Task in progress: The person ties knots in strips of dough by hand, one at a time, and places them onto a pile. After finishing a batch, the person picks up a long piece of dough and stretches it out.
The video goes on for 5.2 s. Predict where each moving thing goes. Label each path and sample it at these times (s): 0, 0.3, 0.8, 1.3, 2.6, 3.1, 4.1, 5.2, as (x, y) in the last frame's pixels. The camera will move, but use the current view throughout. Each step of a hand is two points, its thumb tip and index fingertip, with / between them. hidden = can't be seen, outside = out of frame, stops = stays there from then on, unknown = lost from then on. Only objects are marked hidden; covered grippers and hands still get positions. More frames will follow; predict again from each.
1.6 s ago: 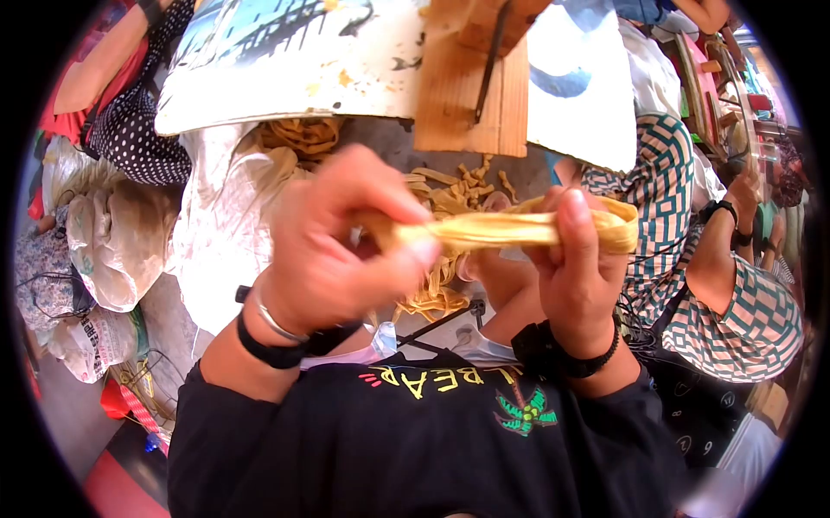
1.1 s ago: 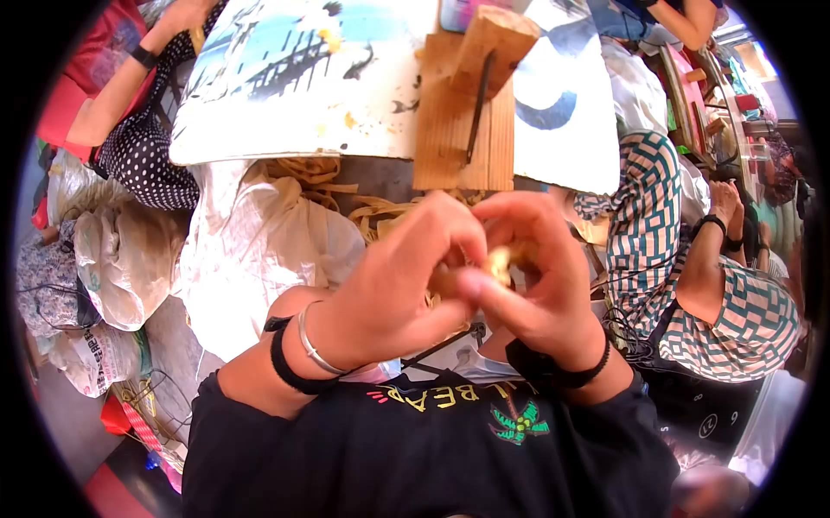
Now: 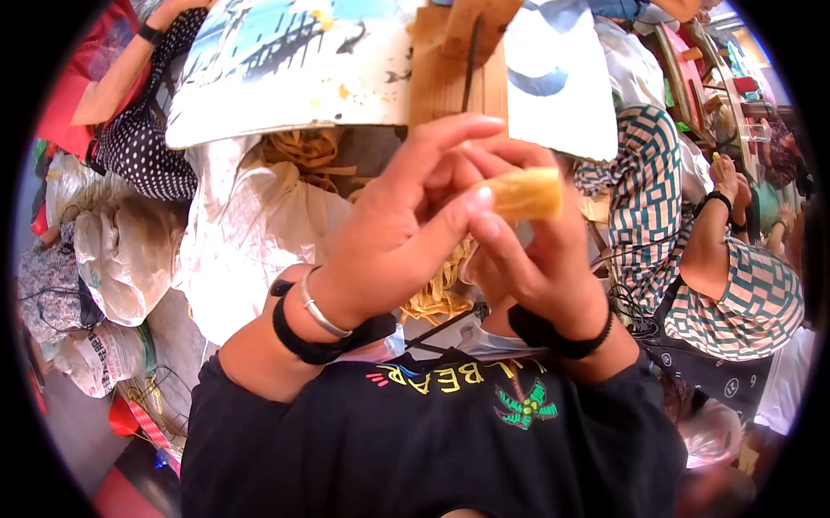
yellow dough strip: (523, 194) (487, 229) (455, 242) (478, 257) (519, 206) (483, 191) (474, 203) (466, 91)
left hand: (484, 197)/(489, 122) (451, 174)/(450, 132) (457, 226)/(453, 208) (453, 245)/(452, 186) (472, 218)/(472, 171) (431, 185)/(416, 201) (422, 218)/(416, 193) (442, 91)/(430, 82)
right hand: (472, 213)/(480, 156) (659, 152)/(601, 119) (418, 285)/(414, 305) (485, 232)/(478, 218) (468, 185)/(482, 171) (499, 191)/(501, 189) (581, 143)/(560, 199) (485, 84)/(510, 72)

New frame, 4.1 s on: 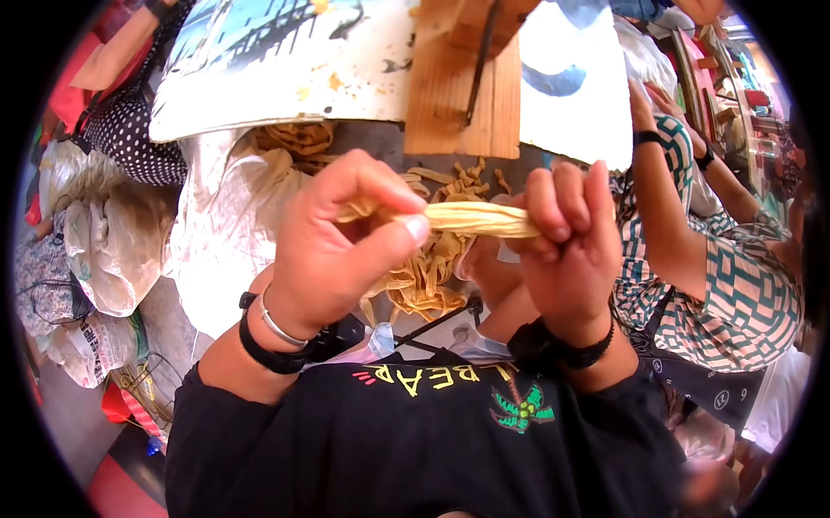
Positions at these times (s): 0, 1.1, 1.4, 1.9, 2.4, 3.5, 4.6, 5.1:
yellow dough strip: (473, 219) (471, 88) (436, 84) (498, 222) (428, 342) (506, 234) (516, 210) (516, 239)
left hand: (414, 234)/(409, 207) (444, 87)/(431, 76) (424, 82)/(410, 85) (472, 205)/(461, 133) (487, 286)/(504, 263) (444, 234)/(455, 176) (465, 254)/(451, 246) (488, 264)/(489, 232)
right hand: (597, 157)/(569, 217) (494, 82)/(523, 70) (487, 100)/(514, 82) (468, 258)/(467, 209) (420, 366)/(431, 347) (459, 248)/(462, 229) (568, 176)/(523, 190) (595, 161)/(569, 202)

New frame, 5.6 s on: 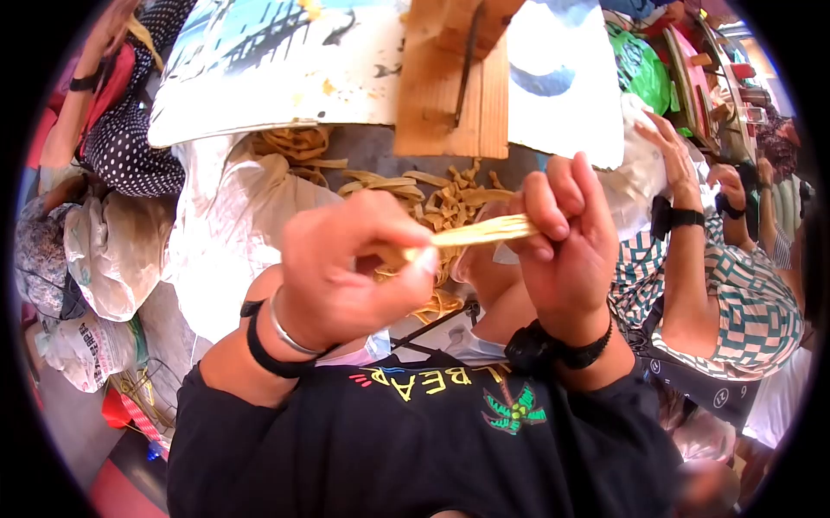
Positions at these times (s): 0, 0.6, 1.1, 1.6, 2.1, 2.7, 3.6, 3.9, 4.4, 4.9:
yellow dough strip: (477, 232) (455, 182) (456, 93) (435, 157) (473, 221) (498, 216) (474, 249) (458, 207) (446, 235) (489, 176)
left hand: (422, 256)/(420, 242) (449, 210)/(443, 133) (432, 80)/(425, 77) (400, 140)/(413, 109) (440, 177)/(432, 158) (444, 231)/(426, 213) (444, 207)/(431, 185) (389, 208)/(377, 210) (392, 240)/(426, 207) (276, 140)/(286, 127)
right hand: (578, 153)/(564, 202) (474, 169)/(497, 130) (477, 83)/(509, 68) (561, 179)/(570, 152) (658, 152)/(618, 126) (443, 225)/(420, 233) (448, 226)/(474, 190) (481, 197)/(493, 204) (456, 221)/(462, 246) (540, 160)/(525, 227)

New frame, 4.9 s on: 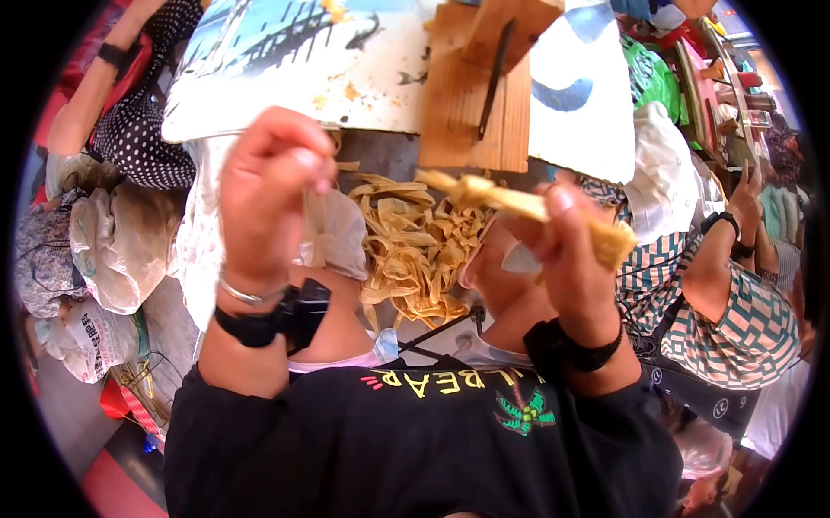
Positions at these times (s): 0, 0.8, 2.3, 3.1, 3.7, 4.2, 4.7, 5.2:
yellow dough strip: (519, 203) (447, 260) (520, 238) (552, 247) (534, 277) (507, 261) (500, 246) (478, 243)
left hand: (311, 154)/(321, 141) (422, 263)/(419, 161) (483, 200)/(481, 138) (471, 302)/(475, 246) (440, 281)/(458, 239) (455, 216)/(453, 194) (448, 217)/(450, 208) (402, 226)/(398, 213)
right hand: (567, 192)/(549, 253) (435, 331)/(465, 353) (481, 254)/(496, 193) (450, 307)/(428, 304) (475, 289)/(483, 265) (469, 238)/(507, 212) (510, 243)/(520, 253) (521, 222)/(524, 264)

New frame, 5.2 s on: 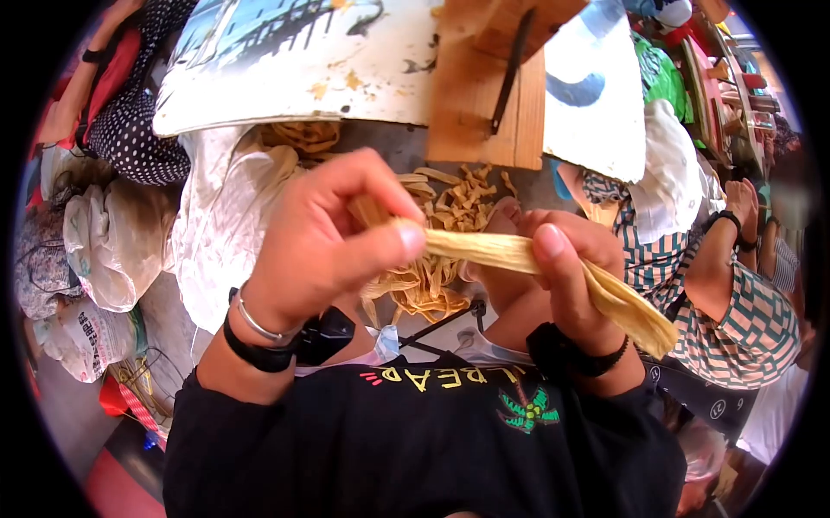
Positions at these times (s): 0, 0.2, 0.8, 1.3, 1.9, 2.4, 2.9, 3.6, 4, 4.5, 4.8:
yellow dough strip: (493, 250) (511, 229) (537, 296) (552, 278) (475, 331) (504, 289) (479, 264) (524, 237) (488, 234) (502, 93) (473, 131)
left hand: (413, 232)/(408, 217) (443, 239)/(438, 204) (503, 347)/(453, 340) (456, 294)/(423, 298) (472, 302)/(456, 293) (457, 312)/(475, 275) (462, 271)/(459, 211) (465, 258)/(453, 252) (477, 256)/(488, 223) (462, 93)/(443, 77) (492, 152)/(454, 110)
right hand: (539, 229)/(538, 270) (565, 197)/(547, 251) (610, 182)/(610, 238) (680, 216)/(649, 208) (478, 364)/(454, 355) (501, 269)/(495, 246) (460, 261)/(484, 246) (538, 231)/(546, 218) (503, 228)/(524, 211) (540, 89)/(559, 89) (573, 131)/(569, 136)

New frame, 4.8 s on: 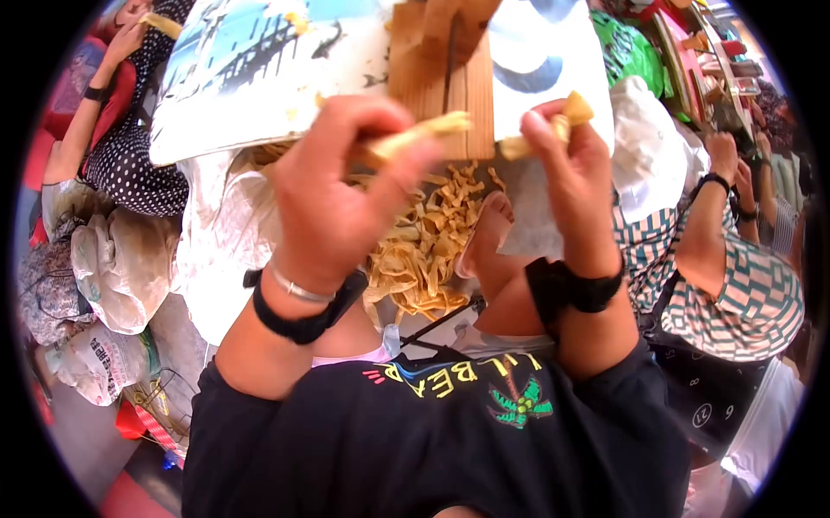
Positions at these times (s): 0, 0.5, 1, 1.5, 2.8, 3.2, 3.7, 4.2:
long yellow dough strip: hidden hidden hidden (433, 206) (433, 235) (428, 302) (408, 291) (414, 297)
left hand: (430, 152)/(395, 120) (351, 214)/(350, 212) (379, 214)/(376, 210) (402, 282)/(380, 310) (440, 307)/(443, 295) (448, 355)/(451, 335) (409, 345)/(421, 330) (405, 352)/(415, 338)
right hand: (521, 119)/(522, 125) (501, 238)/(500, 241) (407, 262)/(421, 253) (424, 284)/(434, 268) (455, 302)/(474, 306) (422, 372)/(432, 362) (404, 346)/(420, 341) (417, 346)/(431, 341)

